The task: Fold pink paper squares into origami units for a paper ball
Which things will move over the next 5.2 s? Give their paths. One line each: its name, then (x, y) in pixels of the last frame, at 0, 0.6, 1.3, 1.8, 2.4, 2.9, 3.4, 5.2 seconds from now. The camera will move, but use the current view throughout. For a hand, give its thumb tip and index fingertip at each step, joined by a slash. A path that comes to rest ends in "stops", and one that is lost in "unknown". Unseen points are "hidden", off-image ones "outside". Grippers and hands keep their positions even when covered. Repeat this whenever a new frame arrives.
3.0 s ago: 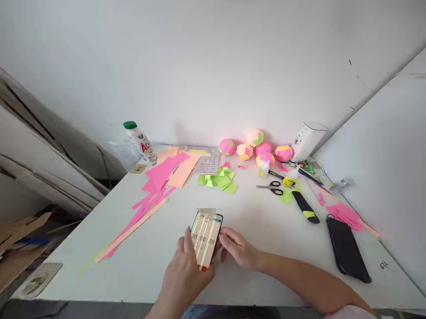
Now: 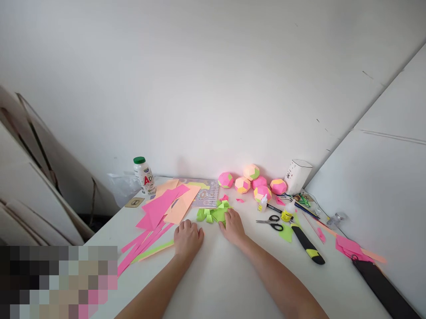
stack of green paper squares: (220, 214) (233, 254) (238, 255) (238, 255) (238, 255) (238, 255) (238, 255) (238, 262)
green folded origami units: (206, 215) (206, 215) (206, 215) (206, 215) (206, 215) (206, 215) (232, 231) (237, 225)
pink folded origami units: (224, 198) (224, 198) (224, 198) (224, 198) (224, 198) (224, 198) (227, 223) (229, 217)
peach paper strip: (160, 251) (168, 243) (189, 247) (189, 247) (183, 243) (164, 241) (154, 241) (171, 235)
left hand: (199, 228)/(196, 232) (204, 230)/(209, 225) (223, 263)/(224, 269) (216, 258)/(219, 262) (205, 241)/(211, 243) (185, 226)/(188, 227) (175, 218)/(177, 218) outside
right hand: (222, 222)/(223, 214) (240, 266)/(235, 252) (226, 225)/(221, 223) (207, 222)/(207, 224) (220, 203)/(219, 207) (227, 201)/(229, 197) (226, 220)/(225, 219) (245, 253)/(238, 241)

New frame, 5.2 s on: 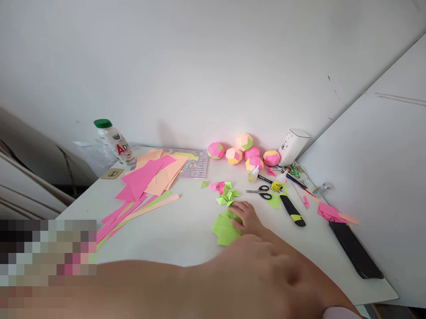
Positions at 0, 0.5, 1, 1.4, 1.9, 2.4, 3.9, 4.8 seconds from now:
stack of green paper squares: (227, 228) (224, 232) (244, 236) (269, 242) stops
stack of pink paper squares: (330, 213) (330, 213) (330, 213) (330, 213) (330, 213) (330, 213) (330, 202) (230, 241)
orange and peach paper strips: (349, 219) (349, 219) (349, 219) (349, 219) (349, 219) (349, 219) (319, 191) (229, 220)
right hand: (234, 220)/(228, 209) (226, 232)/(223, 215) (255, 237)/(245, 234) (269, 207)/(268, 208) (274, 209)/(269, 210) (284, 204)/(277, 202) (333, 198)/(335, 196) (235, 219)/(237, 214)

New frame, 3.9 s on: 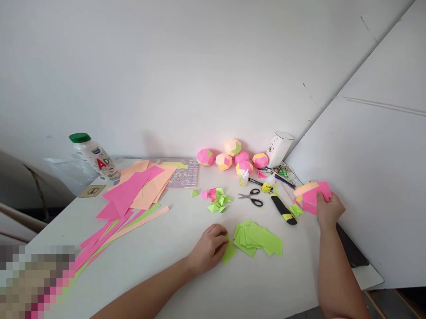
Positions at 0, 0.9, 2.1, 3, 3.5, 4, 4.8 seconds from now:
stack of pink paper squares: (315, 198) (223, 249) (223, 253) stops
bunch of long colored paper strips: (108, 233) (108, 233) hidden (156, 238) (202, 255) (195, 244) (171, 231)
peach paper strip: (140, 222) (140, 222) hidden (171, 201) hidden hidden hidden
orange and peach paper strips: (306, 189) (222, 226) (264, 200) (260, 230) (209, 243) (198, 241) (176, 233)
left hand: (225, 243)/(231, 247) (226, 235)/(226, 233) unknown
right hand: (319, 194)/(320, 192) (228, 225)/(230, 219) (271, 194)/(275, 200) (261, 213)/(266, 226) (214, 218)/(217, 223) unknown

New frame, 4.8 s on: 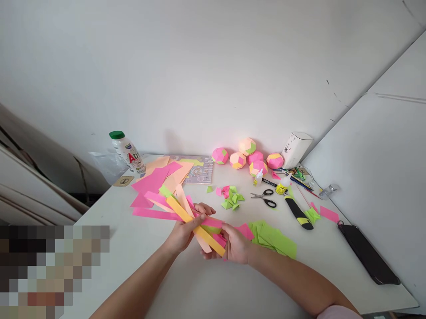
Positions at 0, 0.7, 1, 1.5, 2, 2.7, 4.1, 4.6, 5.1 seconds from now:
bunch of long colored paper strips: (193, 222) (213, 240) (214, 240) (215, 241) (209, 232) (211, 239) (316, 208) stops
orange and peach paper strips: (194, 225) (215, 243) (214, 244) (213, 244) (208, 236) (217, 249) hidden hidden hidden
left hand: (205, 213)/(204, 214) (215, 218)/(222, 223) (218, 220)/(226, 222) (213, 215)/(224, 222) (205, 211)/(211, 216) (215, 229)/(222, 227) (231, 254)/(238, 239) (230, 252)/(237, 233) (230, 251)/(237, 234)
right hand: (218, 219)/(205, 234) (219, 231)/(217, 234) (218, 228)/(219, 235) (225, 229)/(229, 240) (223, 251)/(227, 245) (211, 245)/(207, 248) (333, 210)/(333, 208) unknown

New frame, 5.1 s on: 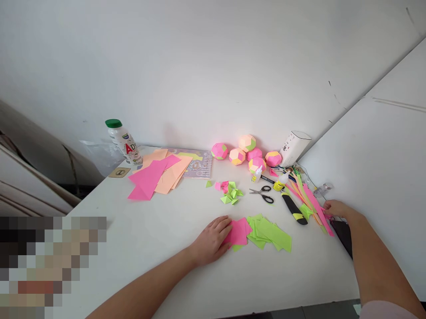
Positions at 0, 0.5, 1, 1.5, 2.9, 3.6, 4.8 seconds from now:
stack of green paper squares: (269, 233) (269, 233) (266, 233) (256, 234) (280, 238) stops
stack of pink paper squares: (238, 232) (238, 232) (237, 235) (234, 237) (266, 241) stops
single pink paper square: (327, 213) (301, 202) (255, 230) hidden hidden hidden hidden
left hand: (229, 244)/(236, 228) (229, 244)/(236, 228) (232, 251)/(239, 228) (230, 264)/(234, 219) (226, 218)/(219, 196) (221, 197)/(216, 183) (212, 206)/(213, 207)
right hand: (327, 206)/(328, 207) (302, 202)/(302, 197) (253, 230)/(257, 213) (262, 207)/(258, 209) (253, 211)/(249, 209) (240, 195)/(240, 185) (253, 183)/(261, 175)

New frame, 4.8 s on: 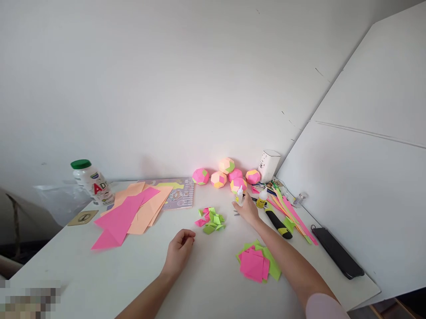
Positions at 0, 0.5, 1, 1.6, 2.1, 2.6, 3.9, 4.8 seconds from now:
stack of green paper squares: (268, 261) (268, 261) (268, 261) (268, 261) (268, 261) (268, 261) (268, 261) (264, 247)
stack of pink paper squares: (254, 265) (254, 265) (254, 265) (254, 265) (254, 265) (254, 265) (254, 265) (247, 251)
small glue bottle: (240, 196) (246, 190) stops
pink and yellow paper ball: (238, 185) (238, 185) (242, 176) (246, 167) (246, 166) (277, 203) stops
black-handled scissors: (244, 212) (244, 212) (244, 212) (244, 212) (244, 212) (238, 211) (246, 210) (254, 206)
left hand: (193, 237)/(195, 237) (193, 239)/(196, 239) (194, 239)/(196, 239) (192, 240)/(195, 240) (192, 240)/(196, 239) (192, 240)/(196, 239) (195, 240)/(200, 240) (200, 241)/(206, 236)
right hand: (235, 203)/(242, 194) (241, 193)/(245, 189) unknown

